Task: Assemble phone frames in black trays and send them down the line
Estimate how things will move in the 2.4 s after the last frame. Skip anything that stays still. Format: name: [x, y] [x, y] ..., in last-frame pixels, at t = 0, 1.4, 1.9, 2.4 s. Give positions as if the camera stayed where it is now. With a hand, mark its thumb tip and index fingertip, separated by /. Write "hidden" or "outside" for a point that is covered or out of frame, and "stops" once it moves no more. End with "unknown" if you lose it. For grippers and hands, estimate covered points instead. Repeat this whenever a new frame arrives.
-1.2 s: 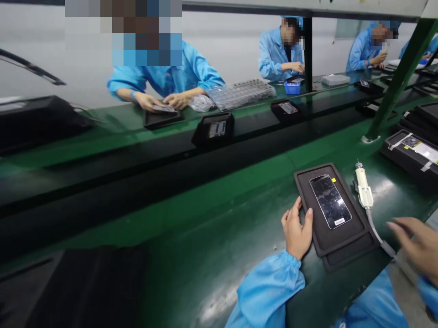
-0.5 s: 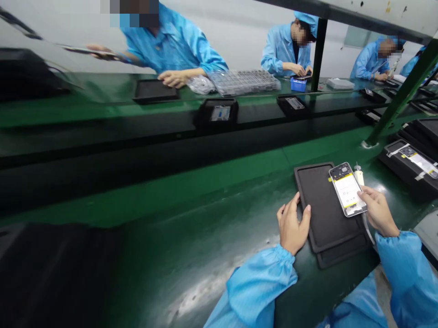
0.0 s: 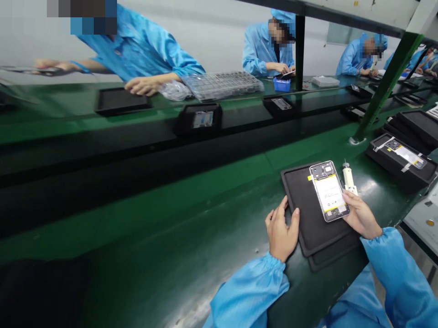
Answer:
phone frame with yellow tab: [329, 191] [257, 237] [261, 244] [234, 253]
black foam tray: [316, 208] [246, 262] [267, 259] [270, 248]
left hand: [295, 210]/[288, 197] [207, 262]/[199, 237] [245, 256]/[229, 241] [229, 253]/[231, 232]

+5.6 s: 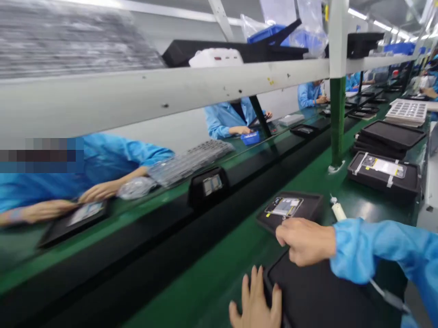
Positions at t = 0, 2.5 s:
phone frame with yellow tab: [284, 207] [272, 274]
black foam tray: [290, 215] [318, 288]
right hand: [294, 248]/[281, 245] outside

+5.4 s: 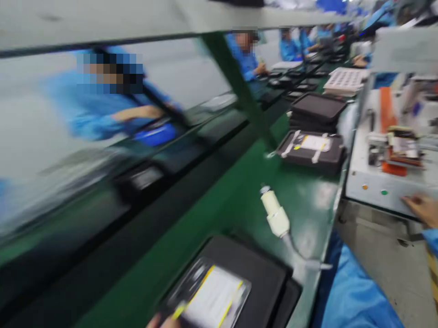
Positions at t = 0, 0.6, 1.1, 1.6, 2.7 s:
phone frame with yellow tab: hidden [220, 295] [220, 295] [220, 295] [212, 271]

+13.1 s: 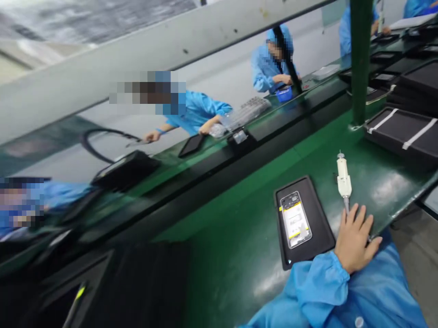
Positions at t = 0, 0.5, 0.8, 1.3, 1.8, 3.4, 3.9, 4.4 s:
black foam tray: [303, 221] [303, 221] [303, 221] [303, 221] [305, 221] [82, 316] outside outside
phone frame with yellow tab: [295, 219] [295, 219] [295, 219] [295, 219] [296, 215] [87, 289] outside outside
left hand: [382, 243]/[375, 218] [353, 291]/[355, 279] [343, 291]/[346, 283] [270, 238]/[276, 230] [312, 223]/[297, 202] outside outside [200, 256]/[190, 244]

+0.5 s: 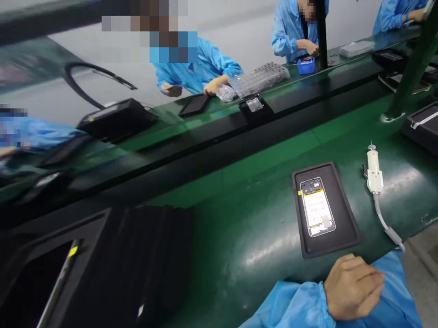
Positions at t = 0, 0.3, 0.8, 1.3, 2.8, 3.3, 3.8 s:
black foam tray: [324, 209] [324, 209] [324, 209] [325, 209] [82, 289] outside outside
phone frame with yellow tab: [317, 206] [317, 206] [317, 206] [316, 202] [89, 257] outside outside
left hand: [385, 290]/[387, 278] [370, 287]/[372, 279] [294, 222]/[300, 214] [334, 212]/[319, 188] outside outside [213, 230]/[201, 215]

